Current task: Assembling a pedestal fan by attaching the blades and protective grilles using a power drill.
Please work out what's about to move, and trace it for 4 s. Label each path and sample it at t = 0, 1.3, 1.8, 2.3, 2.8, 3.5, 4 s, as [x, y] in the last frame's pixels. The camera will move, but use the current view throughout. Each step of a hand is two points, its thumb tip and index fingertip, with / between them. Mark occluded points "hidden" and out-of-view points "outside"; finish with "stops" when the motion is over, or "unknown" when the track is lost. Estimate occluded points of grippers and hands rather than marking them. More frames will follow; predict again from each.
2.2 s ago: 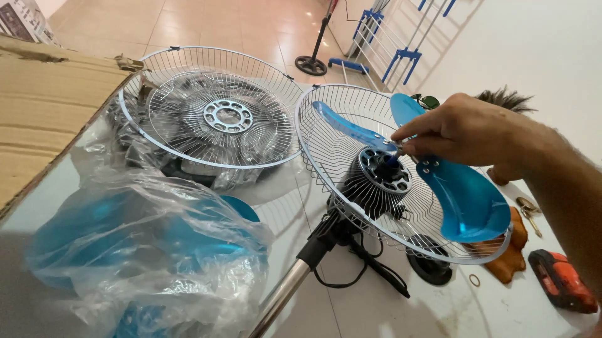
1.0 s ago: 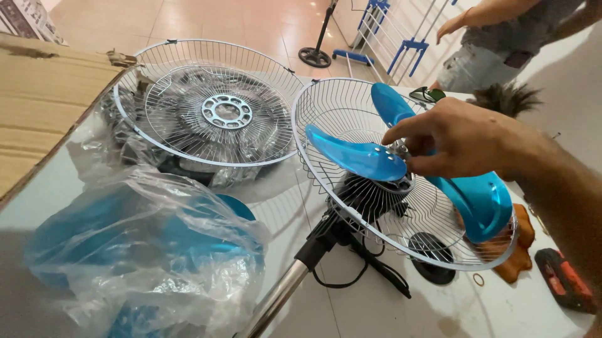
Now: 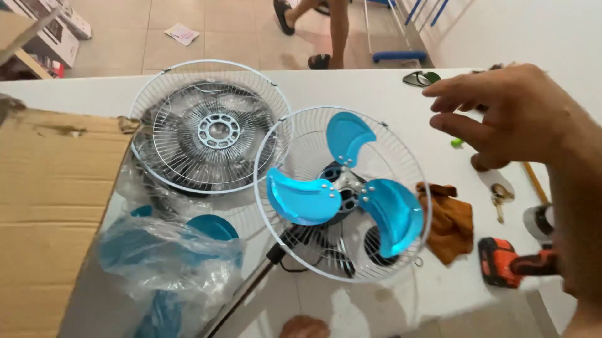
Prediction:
orange and black cordless drill: [527, 264] outside [504, 292] [441, 272] [440, 272] [439, 271] [434, 271]
left hand: outside/[321, 336] outside [344, 162]/[340, 164] [347, 182]/[344, 174] [337, 185]/[344, 180] [337, 182]/[346, 178] [335, 185]/[342, 182]
right hand: [437, 121]/[430, 95] [556, 324]/[555, 322] [485, 289]/[477, 265] [413, 275]/[414, 249] [413, 273]/[405, 259] [406, 265]/[403, 255] [413, 267]/[403, 256]

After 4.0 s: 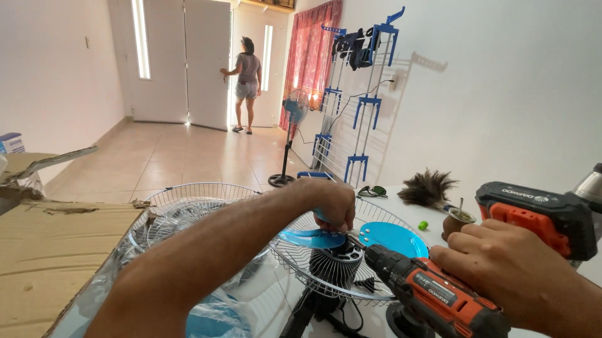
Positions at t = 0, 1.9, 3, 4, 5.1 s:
orange and black cordless drill: [475, 272] [547, 296] [513, 305] stops
white wire grille with perforated hub: [199, 216] [199, 216] [199, 216] [218, 220] [312, 112]
left hand: [343, 230]/[348, 232] [344, 233]/[341, 233] outside [214, 267]/[219, 272] [248, 123]/[257, 132]
right hand: [453, 275]/[438, 268] [549, 304]/[546, 294] outside outside [445, 155]/[422, 160]

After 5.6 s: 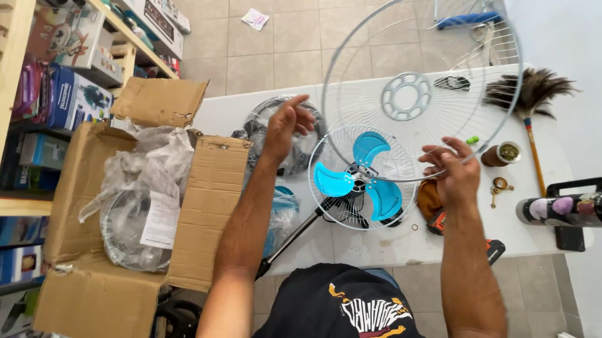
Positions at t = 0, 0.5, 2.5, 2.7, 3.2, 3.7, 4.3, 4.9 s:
white wire grille with perforated hub: [406, 97] [453, 85] hidden hidden hidden hidden hidden hidden
white wire grille with red logo cap: [139, 228] [139, 228] [139, 228] [139, 228] [139, 228] [139, 228] [140, 207] [119, 211]
white printed instruction sheet: [160, 221] [160, 221] [160, 221] [160, 221] [171, 215] [146, 241] stops
crumpled clear plastic wrapping: [143, 178] [143, 178] [143, 178] [143, 178] [143, 178] [162, 182] [165, 174] [162, 189]
left hand: [290, 107]/[307, 96] [271, 149]/[281, 147] [261, 245]/[262, 237] [190, 242]/[190, 235] [172, 213]/[166, 210] [136, 197]/[140, 196] [127, 174]/[131, 175] [95, 176]/[99, 178]
right hand: [444, 154]/[446, 141] [481, 149]/[480, 139] [347, 172]/[345, 168] [282, 210]/[279, 209] [135, 209]/[130, 203] [174, 214]/[176, 205] [162, 200]/[152, 193] [147, 163]/[145, 161]

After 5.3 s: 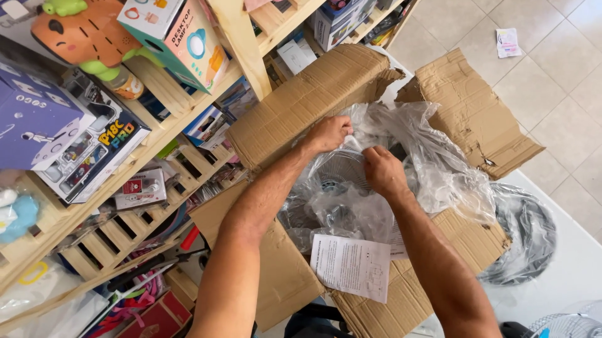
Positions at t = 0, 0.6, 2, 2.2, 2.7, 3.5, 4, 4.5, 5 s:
white wire grille with red logo cap: [334, 188] [337, 190] [487, 111] [521, 118] [554, 313] outside outside outside outside
crumpled clear plastic wrapping: [367, 197] [363, 200] [356, 178] [354, 173] stops
left hand: [350, 132]/[352, 136] [323, 144]/[325, 149] [338, 185]/[338, 160] [380, 211]/[363, 164] [454, 325]/[448, 280] outside outside outside outside
right hand: [363, 163]/[365, 155] [378, 161]/[366, 154] [565, 198]/[560, 185] [590, 208]/[590, 197] outside outside outside outside outside

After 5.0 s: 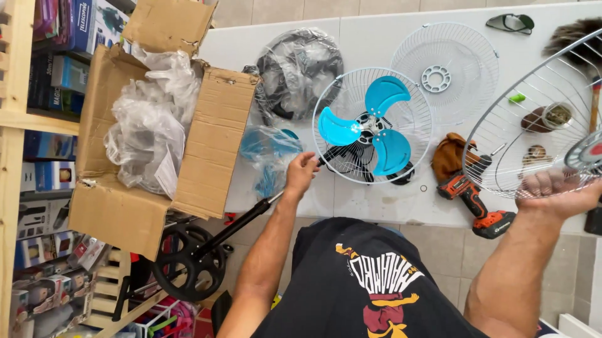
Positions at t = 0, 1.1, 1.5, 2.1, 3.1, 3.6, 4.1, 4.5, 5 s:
white wire grille with red logo cap: [591, 152] [461, 130] [391, 132] [400, 126] [383, 124] [379, 118] [379, 120] [405, 115] [487, 173]
left hand: [315, 159]/[315, 154] [321, 153]/[315, 145] [320, 140]/[321, 132] [316, 120]/[323, 115] [318, 127]/[318, 118] [324, 125]/[316, 118] [327, 123]/[317, 116] [341, 118]/[332, 108] [339, 82]/[343, 77]
right hand: outside/[570, 175] [519, 158]/[494, 164] [465, 146]/[447, 153] [469, 130]/[455, 137] [427, 155]/[440, 133] [420, 147]/[436, 132] [419, 153]/[430, 142] [458, 135]/[457, 144] [529, 224]/[505, 219]

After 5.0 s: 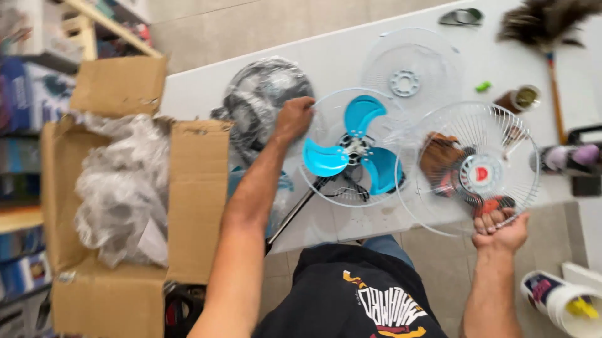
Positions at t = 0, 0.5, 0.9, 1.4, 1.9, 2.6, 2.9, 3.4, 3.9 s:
white wire grille with red logo cap: [481, 174] [472, 55] [453, 56] [449, 63] stops
left hand: [313, 110]/[316, 103] [306, 107]/[309, 110] [310, 107]/[313, 106] [295, 128]/[292, 120] [322, 193]/[317, 187] [332, 203]/[317, 199] [330, 202]/[316, 199] [324, 193]/[316, 203] [320, 193]/[316, 202]
right hand: [530, 211]/[507, 213] [511, 115]/[492, 117] [477, 107]/[464, 108] [449, 124]/[452, 125] [409, 170]/[411, 165] [412, 179]/[410, 172] [413, 178]/[411, 172] [407, 177]/[402, 173] [399, 181]/[394, 176]

